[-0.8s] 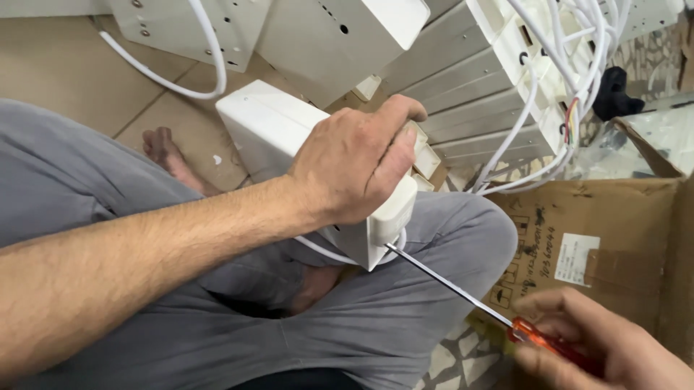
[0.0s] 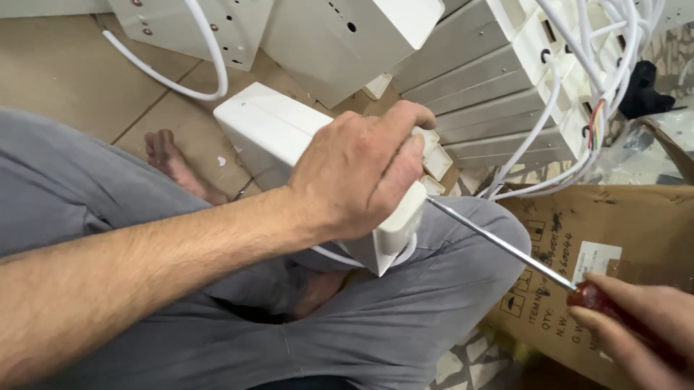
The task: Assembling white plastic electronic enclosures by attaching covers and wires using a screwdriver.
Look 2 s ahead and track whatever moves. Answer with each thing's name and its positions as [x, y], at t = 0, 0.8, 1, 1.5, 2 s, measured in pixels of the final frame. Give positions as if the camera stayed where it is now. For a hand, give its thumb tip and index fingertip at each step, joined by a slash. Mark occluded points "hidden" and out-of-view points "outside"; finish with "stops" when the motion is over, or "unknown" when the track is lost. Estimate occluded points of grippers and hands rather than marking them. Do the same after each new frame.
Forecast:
red-handled screwdriver: [562, 282] [560, 267] [556, 279] [550, 281] [549, 262]
white plastic enclosure with cable: [317, 168] [313, 168] [309, 168] [308, 172] [302, 170]
left hand: [419, 145]/[422, 127] [414, 155]/[420, 127] [416, 163]/[422, 136] [413, 168]/[421, 139] [405, 157]/[411, 132]
right hand: [583, 316]/[591, 279] [582, 314]/[599, 269] [587, 301]/[590, 264] [588, 294]/[588, 269] [597, 287]/[606, 275]

